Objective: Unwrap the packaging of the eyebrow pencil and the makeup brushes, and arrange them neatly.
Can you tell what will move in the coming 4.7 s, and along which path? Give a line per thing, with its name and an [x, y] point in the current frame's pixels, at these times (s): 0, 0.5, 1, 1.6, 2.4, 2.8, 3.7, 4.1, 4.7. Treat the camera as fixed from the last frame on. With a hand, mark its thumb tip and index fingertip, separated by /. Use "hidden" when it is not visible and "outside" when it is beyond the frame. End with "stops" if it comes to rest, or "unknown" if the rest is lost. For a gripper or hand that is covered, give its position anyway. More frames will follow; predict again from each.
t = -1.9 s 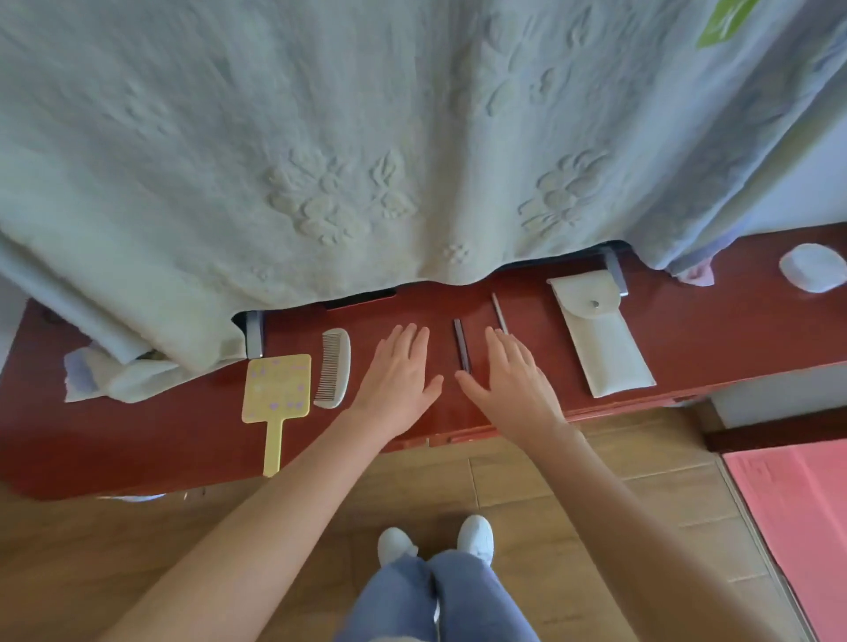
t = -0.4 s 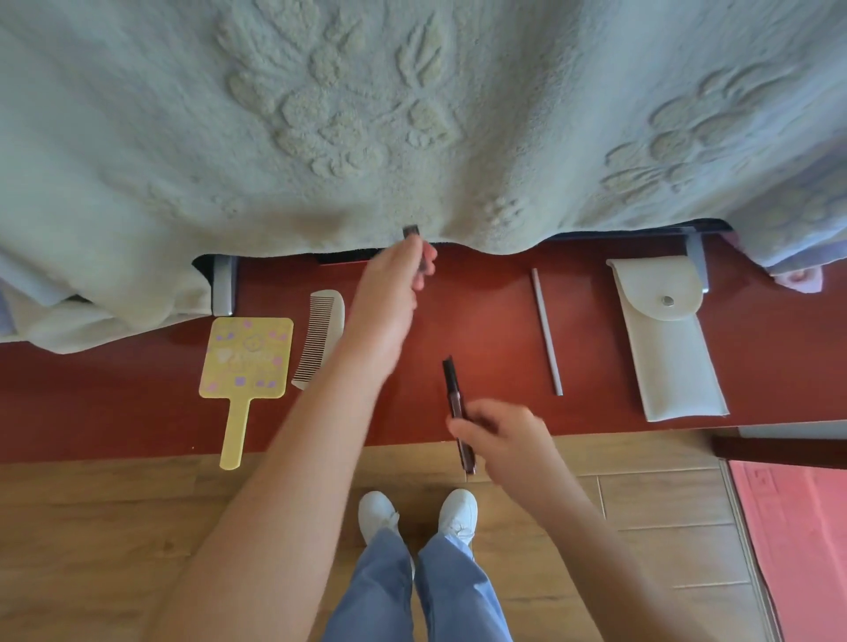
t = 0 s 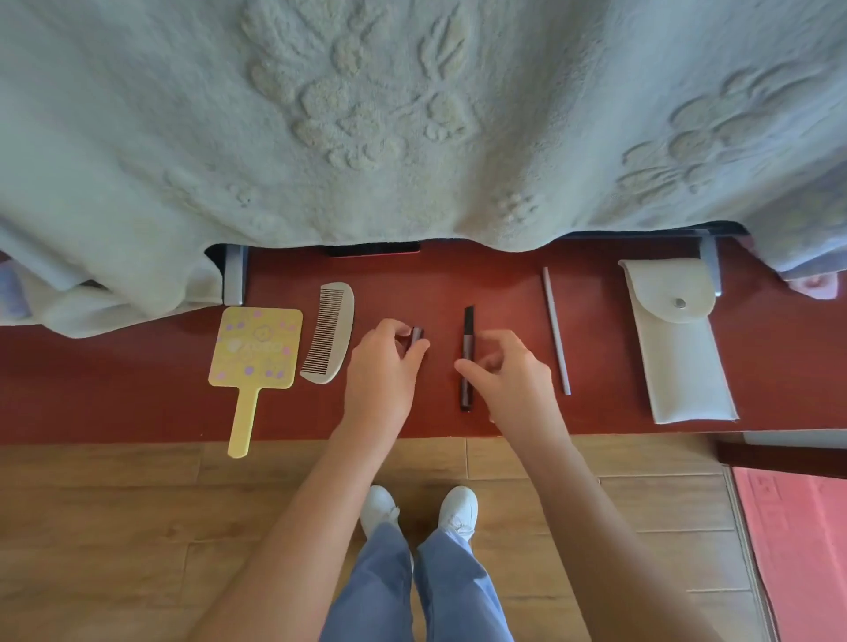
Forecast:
dark eyebrow pencil: [467, 357] [448, 346] stops
thin pale pink pencil: [556, 331] [556, 331] [563, 326] [581, 356] [621, 414] [557, 352] stops
slim pale pink cap: [548, 283] [548, 283] [548, 283] [541, 312] [532, 192] [498, 342] [484, 332] stops
cream snap-flap brush pouch: [679, 342] [679, 342] [679, 342] [679, 342] [679, 342] [679, 342] [679, 342] [673, 341] [702, 374]
left hand: [423, 333]/[407, 324] [429, 326]/[396, 320] [523, 322]/[517, 309] [545, 283]/[561, 294] [516, 138]/[571, 170] [505, 313]/[494, 311] [598, 318]/[589, 324] [653, 330]/[657, 277] [717, 354]/[694, 312]
right hand: [460, 353]/[473, 335] [441, 341]/[458, 333] [558, 341]/[567, 336] [556, 370]/[553, 367] [587, 439]/[573, 446] [534, 361]/[543, 344] [678, 362]/[687, 350] [669, 371]/[720, 343] [739, 383]/[742, 382]

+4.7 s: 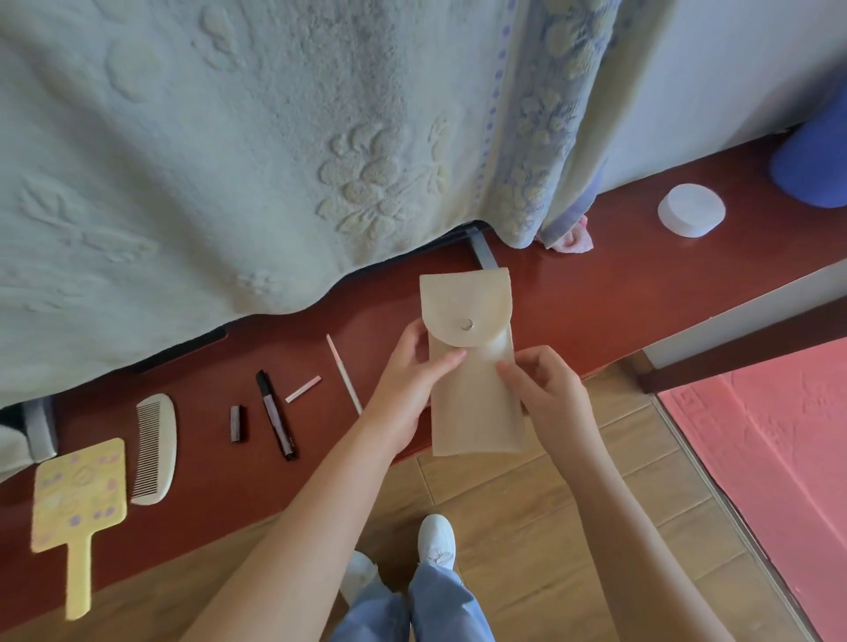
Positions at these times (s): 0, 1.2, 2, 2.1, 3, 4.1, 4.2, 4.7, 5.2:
cream snap-flap brush pouch: [471, 363] [475, 467] [461, 490] [459, 491] [435, 464] [364, 461] [369, 457] [431, 450] [458, 449]
makeup brushes in clear sleeves: hidden [523, 391] [488, 403] [489, 402] [466, 361] [415, 364] [417, 365] [408, 354] [400, 342]
left hand: [468, 344]/[451, 312] [475, 464]/[454, 355] [467, 443]/[490, 383] [469, 442]/[491, 385] [449, 410]/[446, 368] [358, 414]/[327, 370] [358, 412]/[343, 377] [421, 413]/[412, 381] [422, 373]/[448, 371]
right hand: [500, 359]/[505, 357] [549, 285]/[558, 279] [490, 407]/[488, 397] [494, 395]/[491, 390] [456, 352]/[459, 342] [398, 338]/[407, 319] [405, 337]/[409, 317] [422, 320]/[409, 295] [458, 364]/[451, 363]

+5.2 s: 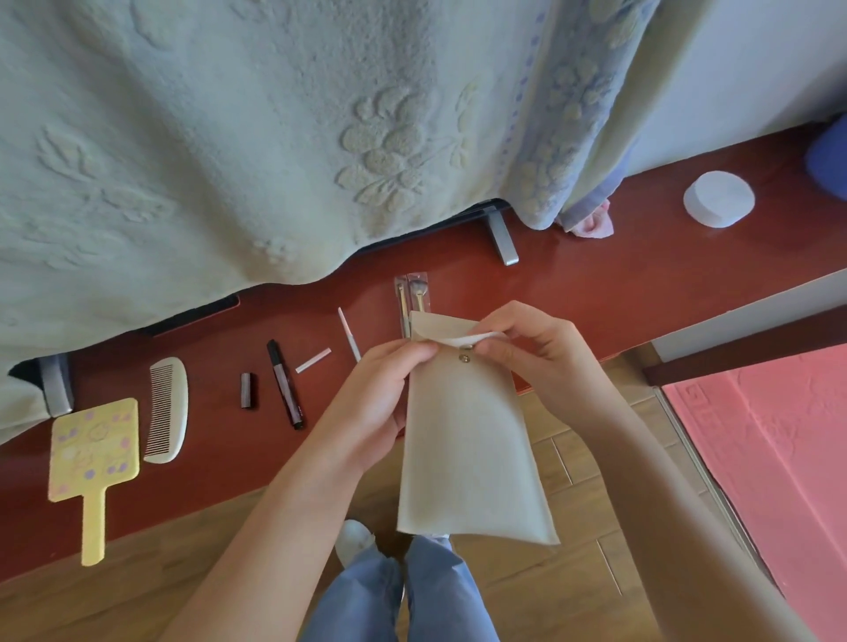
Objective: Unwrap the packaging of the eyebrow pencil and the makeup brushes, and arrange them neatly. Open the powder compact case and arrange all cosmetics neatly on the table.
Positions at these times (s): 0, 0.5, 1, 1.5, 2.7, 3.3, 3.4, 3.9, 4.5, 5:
cream snap-flap brush pouch: [467, 426] [482, 421] [489, 404] [489, 387] [490, 324] stops
left hand: [435, 350]/[460, 349] [449, 353]/[464, 358] [471, 333]/[489, 317] [472, 322]/[488, 302] [516, 387]/[482, 301] [642, 386]/[629, 281] [673, 392]/[666, 278] outside/[844, 276] [830, 282]/[795, 200] [780, 229]/[737, 173]
right hand: [473, 342]/[466, 341] [485, 353]/[469, 355] [507, 360]/[492, 352] [512, 353]/[498, 339] [497, 328]/[508, 295] [685, 403]/[758, 355] [719, 417]/[801, 364] outside outside [806, 214]/[814, 168]

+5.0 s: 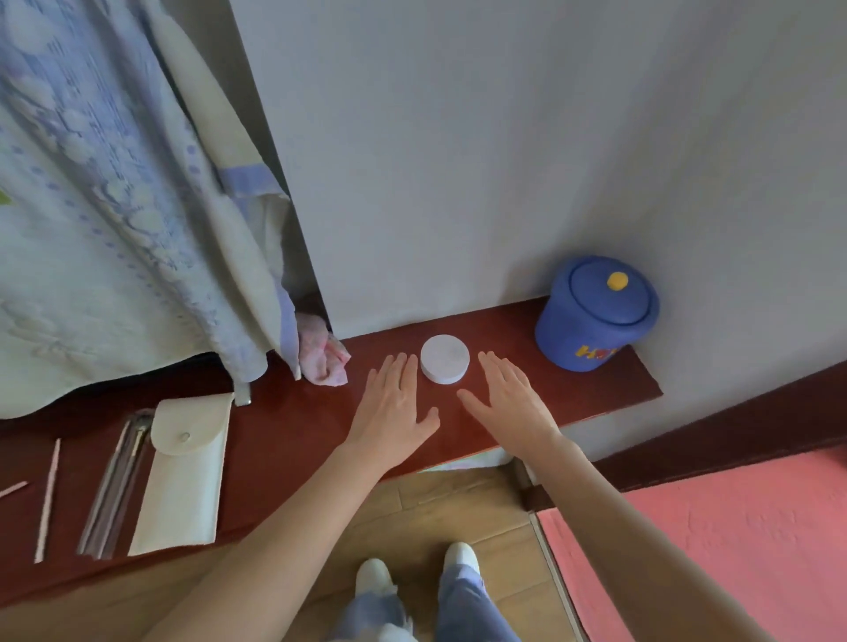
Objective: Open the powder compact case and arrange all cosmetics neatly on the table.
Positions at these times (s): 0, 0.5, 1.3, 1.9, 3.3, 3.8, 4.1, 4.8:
round white powder compact: [445, 359] [439, 358] [471, 343] [484, 362] [484, 351] [490, 351] [487, 351] [490, 360]
left hand: [436, 399]/[411, 348] [424, 395]/[395, 366] [467, 328]/[455, 298] [509, 406]/[475, 322] [501, 403]/[484, 312] [511, 387]/[492, 323] [508, 385]/[487, 333] [497, 395]/[476, 324]
right hand: [458, 388]/[483, 346] [425, 379]/[435, 324] [461, 355]/[465, 295] [469, 394]/[466, 319] [481, 383]/[463, 311] [486, 374]/[452, 320] [487, 372]/[453, 314] [474, 300]/[494, 330]

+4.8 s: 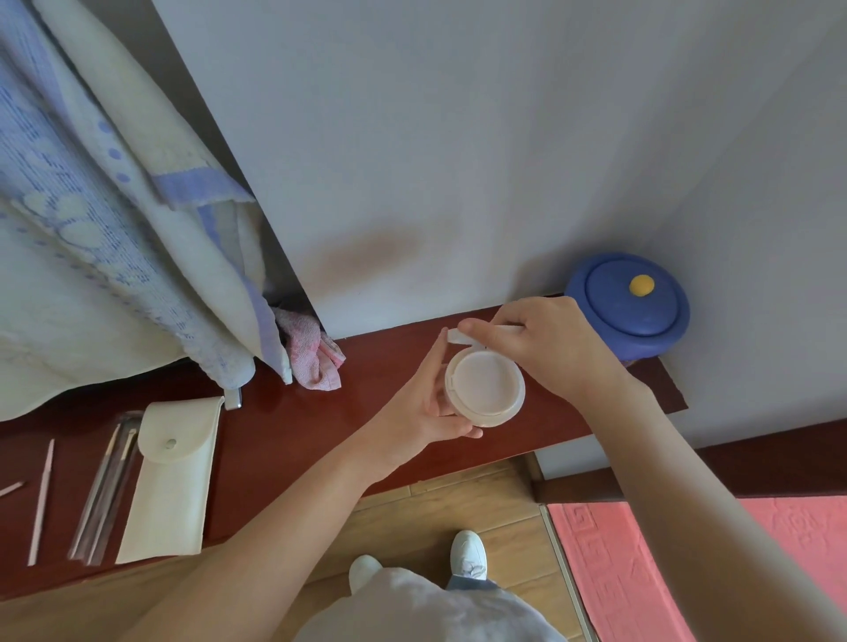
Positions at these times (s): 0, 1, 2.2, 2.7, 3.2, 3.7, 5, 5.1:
round white powder compact: [484, 384] [438, 371] [407, 415] [330, 446] [309, 444] [300, 444] [304, 437] [304, 437]
left hand: [490, 427]/[473, 339] [473, 399]/[421, 335] [321, 420]/[339, 399] [260, 459]/[264, 430] [276, 484]/[238, 427] [263, 476]/[226, 427] outside outside
right hand: [463, 323]/[491, 349] [465, 366]/[447, 328] [434, 395]/[427, 365] [338, 427]/[333, 405] [313, 436]/[326, 407] [314, 454]/[315, 417] outside outside

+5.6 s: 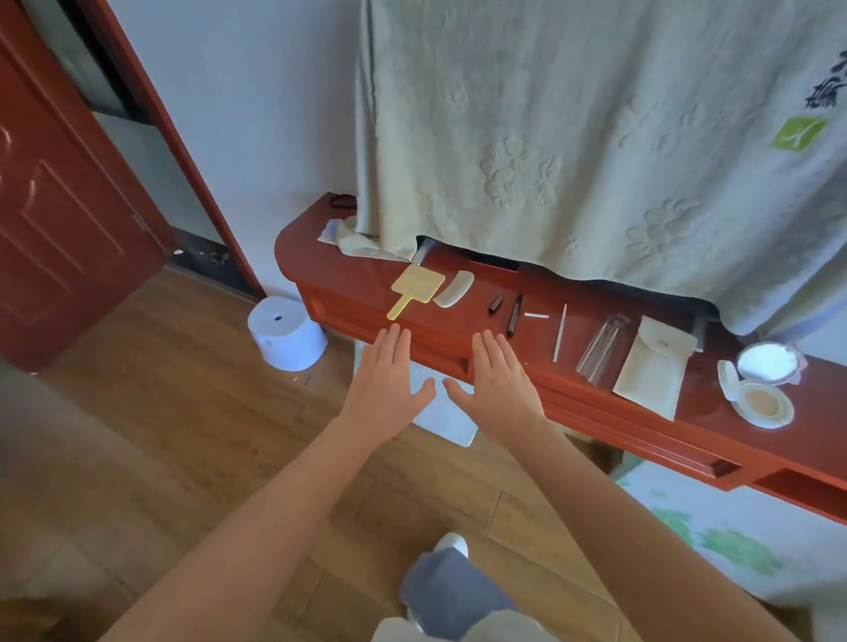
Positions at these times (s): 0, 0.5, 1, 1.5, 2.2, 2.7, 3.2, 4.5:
dark eyebrow pencil: [513, 315] [513, 315] [513, 315] [513, 315] [507, 284] [494, 256] [505, 221] [505, 221]
thin pale pink pencil: [560, 332] [560, 332] [560, 332] [560, 332] [560, 332] [560, 332] [559, 326] [520, 311]
yellow hand mirror: [416, 286] [416, 286] [418, 287] [440, 288] stops
cream comb: [454, 289] [454, 289] [454, 289] [466, 291] [471, 275] stops
left hand: [434, 371]/[406, 322] [422, 317]/[412, 278] [404, 305]/[415, 285] [431, 309]/[443, 293] [469, 320]/[482, 302] [482, 322]/[491, 303] [509, 307]/[514, 294] [518, 317]/[520, 309]
right hand: [445, 374]/[479, 328] [442, 313]/[475, 284] [426, 307]/[448, 285] [441, 326]/[462, 305] [506, 331]/[514, 313] [494, 321]/[505, 304] [551, 338]/[563, 325] [531, 331]/[545, 318]

